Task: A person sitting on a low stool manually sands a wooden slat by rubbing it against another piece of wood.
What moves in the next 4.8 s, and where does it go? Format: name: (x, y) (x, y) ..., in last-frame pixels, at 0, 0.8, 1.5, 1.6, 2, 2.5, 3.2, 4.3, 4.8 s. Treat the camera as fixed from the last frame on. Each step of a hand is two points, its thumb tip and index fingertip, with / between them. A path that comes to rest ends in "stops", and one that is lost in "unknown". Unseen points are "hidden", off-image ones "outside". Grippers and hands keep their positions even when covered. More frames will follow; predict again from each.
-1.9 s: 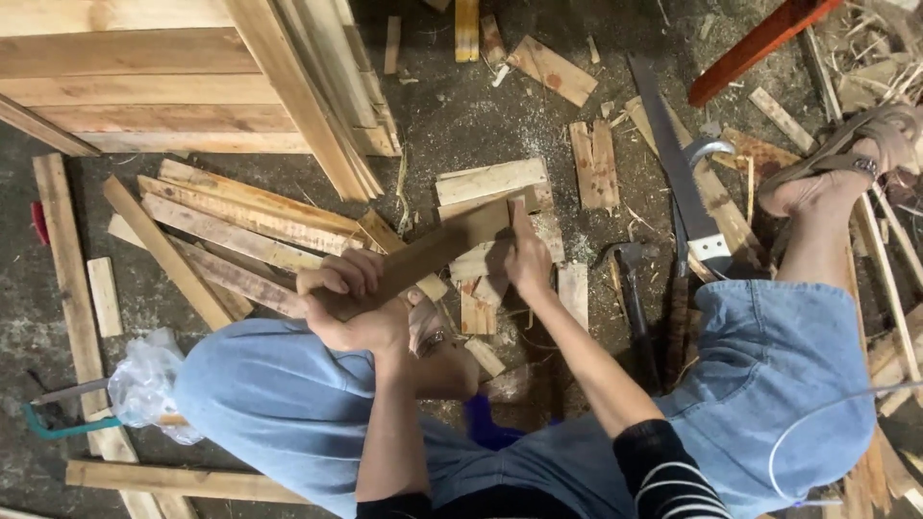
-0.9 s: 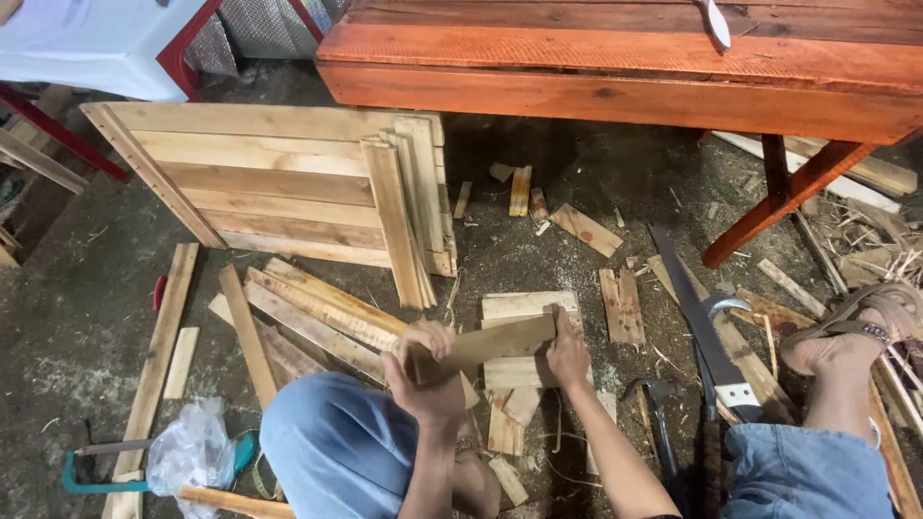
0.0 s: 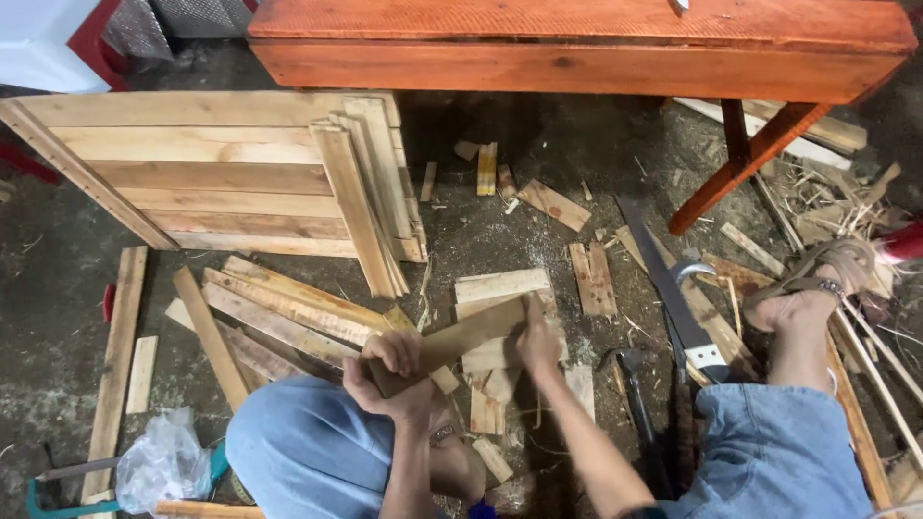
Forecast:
long thin wooden slat: (456, 339) (456, 330) (451, 318) (446, 319) (452, 318) (452, 324) (452, 332) stops
reddish-brown sanding block: (519, 339) (534, 329) (531, 329) (516, 340) (496, 341) (486, 344) (476, 359) (554, 320) (508, 355)
left hand: (348, 363)/(395, 373) (325, 372)/(377, 364) (319, 358)/(359, 354) (320, 356)/(357, 355) (322, 356)/(361, 351) (332, 349)/(368, 359) (338, 363)/(380, 362) stops
right hand: (531, 323)/(527, 292) (534, 323)/(548, 285) (540, 320)/(553, 290) (521, 337)/(535, 296) (503, 302)/(515, 292) (515, 328)/(520, 282) (482, 385)/(483, 324) (559, 326)/(560, 322) (519, 343)/(509, 301)

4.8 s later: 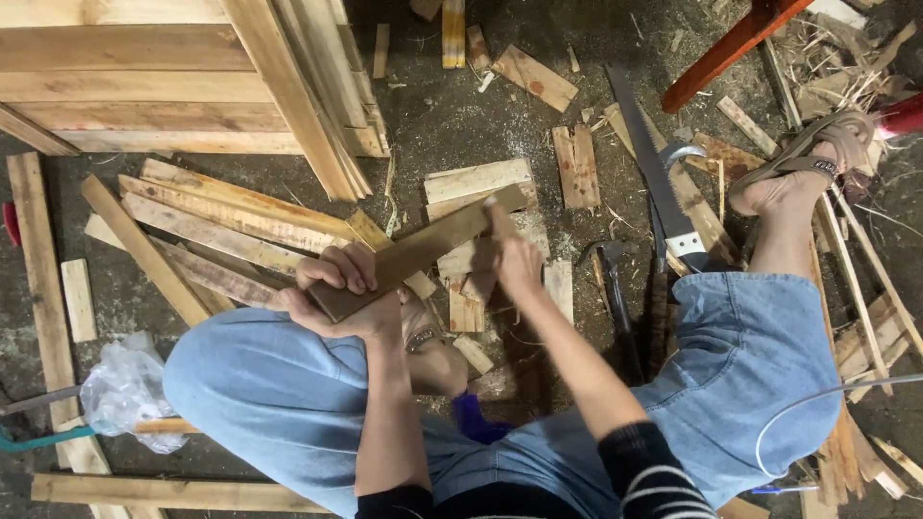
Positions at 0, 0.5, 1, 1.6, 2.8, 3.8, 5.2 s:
long thin wooden slat: (421, 248) (424, 228) (421, 232) (414, 238) (415, 245) (423, 251) (426, 248)
reddish-brown sanding block: (487, 259) (505, 233) (521, 221) (514, 223) (504, 236) (508, 222) (496, 245)
left hand: (285, 294)/(336, 291) (276, 293)/(330, 288) (272, 290)/(333, 282) (267, 300)/(328, 288) (279, 300)/(340, 293) (296, 304)/(358, 294) (295, 305)/(357, 299)
right hand: (499, 246)/(487, 200) (508, 240)/(509, 182) (533, 230)/(527, 184) (508, 231)/(519, 185) (513, 242)/(502, 198) (511, 226)/(506, 185) (513, 242)/(498, 203)

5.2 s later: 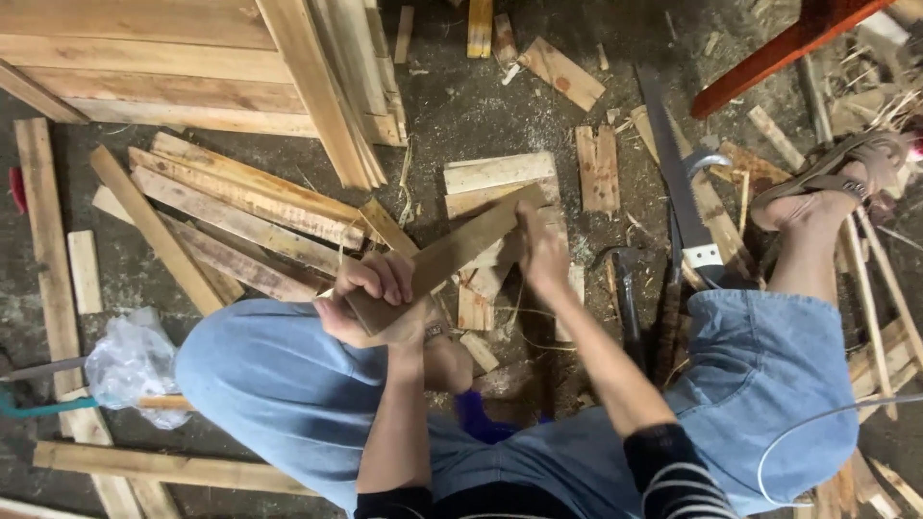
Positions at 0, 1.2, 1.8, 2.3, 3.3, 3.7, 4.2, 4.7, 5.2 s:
long thin wooden slat: (450, 252) (448, 263) (446, 274) (457, 276) (527, 248) (396, 245) (431, 245) (444, 269) (446, 274)
reddish-brown sanding block: (513, 247) (499, 262) (418, 331) (488, 290) (598, 274) (599, 273) (595, 275) (592, 274) (513, 272)
left hand: (313, 302)/(376, 299) (322, 299)/(380, 300) (347, 298)/(372, 266) (362, 294)/(377, 247) (524, 268)/(525, 229) (440, 233)/(403, 211) (318, 303)/(369, 192) (379, 261)/(419, 277) (388, 253)/(428, 277)
right hand: (531, 245)/(519, 204) (509, 243)/(496, 202) (443, 338)/(402, 283) (503, 285)/(485, 228) (589, 289)/(592, 284) (589, 291)/(592, 277) (585, 289)/(588, 285) (580, 291)/(579, 283) (524, 273)/(528, 233)

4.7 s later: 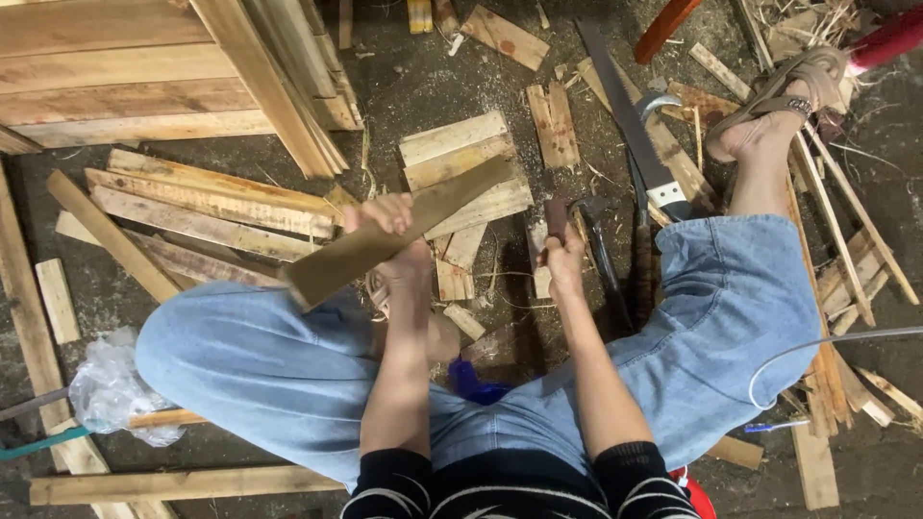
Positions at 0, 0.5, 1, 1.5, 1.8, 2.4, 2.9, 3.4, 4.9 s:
reddish-brown sanding block: (555, 221) (479, 230) (499, 202) (491, 209) (493, 198) (497, 190) (499, 203) (501, 196) (484, 204)
right hand: (547, 239)/(545, 231) (490, 230)/(487, 189) (506, 198)/(498, 159) (505, 212)/(493, 167) (491, 196)/(486, 156) (504, 193)/(495, 150) (509, 202)/(491, 164) (511, 205)/(497, 158) (500, 200)/(477, 166)

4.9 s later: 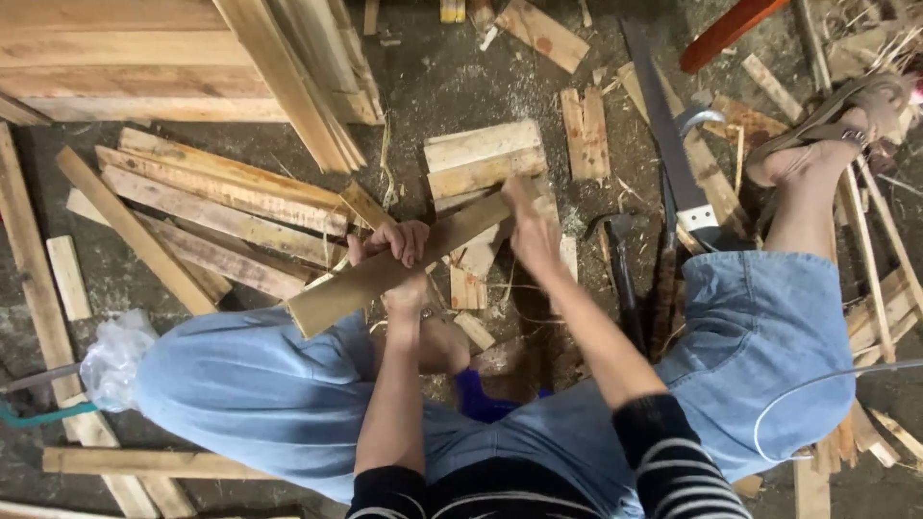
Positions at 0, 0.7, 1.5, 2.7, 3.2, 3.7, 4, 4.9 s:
long thin wooden slat: (415, 252) (420, 253) (417, 251) (452, 230) (450, 234) (442, 244) (414, 245) (427, 251)
reddish-brown sanding block: (508, 225) (495, 236) (468, 246) (466, 254) (492, 252) (501, 249) (509, 250) (471, 265)
left hand: (349, 238)/(397, 259) (349, 243)/(399, 261) (347, 243)/(391, 258) (310, 240)/(348, 257) (306, 245)/(347, 261) (265, 259)/(328, 273) (232, 287)/(301, 299) (271, 315)/(348, 305)
right hand: (524, 222)/(504, 186) (517, 237)/(496, 185) (484, 241)/(464, 196) (499, 250)/(488, 196) (508, 254)/(493, 202) (502, 265)/(501, 217) (510, 273)/(521, 222) (484, 259)/(479, 205)

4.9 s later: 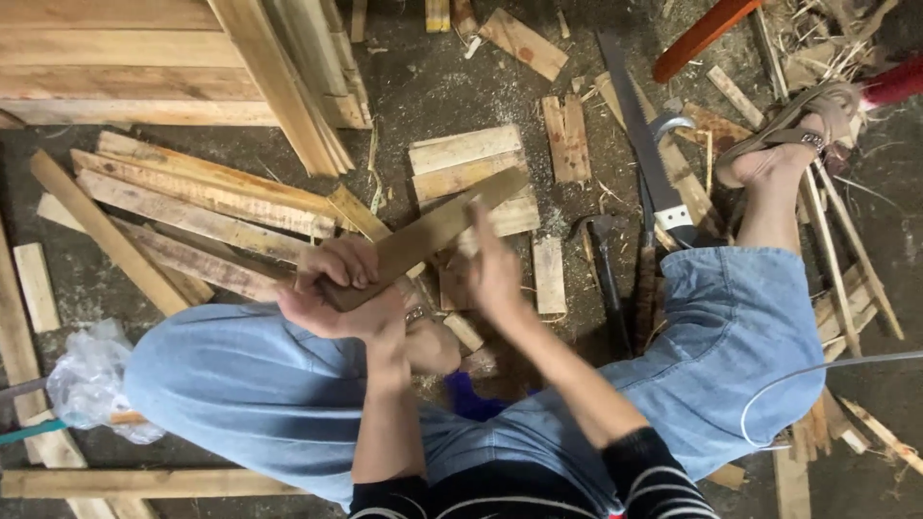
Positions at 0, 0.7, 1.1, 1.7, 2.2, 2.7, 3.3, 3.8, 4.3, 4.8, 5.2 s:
long thin wooden slat: (425, 236) (428, 239) (434, 243) (453, 253) (461, 255) (463, 256) (464, 255) (467, 252) (459, 252) (458, 247) (457, 254)
reddish-brown sanding block: (463, 259) (450, 273) (457, 271) (499, 215) (459, 227) (475, 236) (458, 230) (464, 240) (483, 236) (487, 226) (480, 236)
left hand: (271, 299)/(347, 291) (292, 298)/(366, 298) (300, 295)/(370, 300) (393, 348)/(403, 332) (356, 335)/(412, 335) (367, 331)/(422, 338) (366, 321)/(411, 332) (387, 341)/(404, 327) (439, 306)/(427, 258) (448, 284)/(402, 242) (399, 264)/(411, 269)
right hand: (475, 254)/(470, 200) (459, 286)/(459, 227) (474, 269)/(471, 212) (499, 257)/(491, 196) (507, 247)/(479, 204) (500, 268)/(468, 228) (509, 253)/(482, 212) (493, 254)/(469, 208) (501, 242)/(487, 199) (493, 243)/(493, 196) (481, 246)/(489, 192)

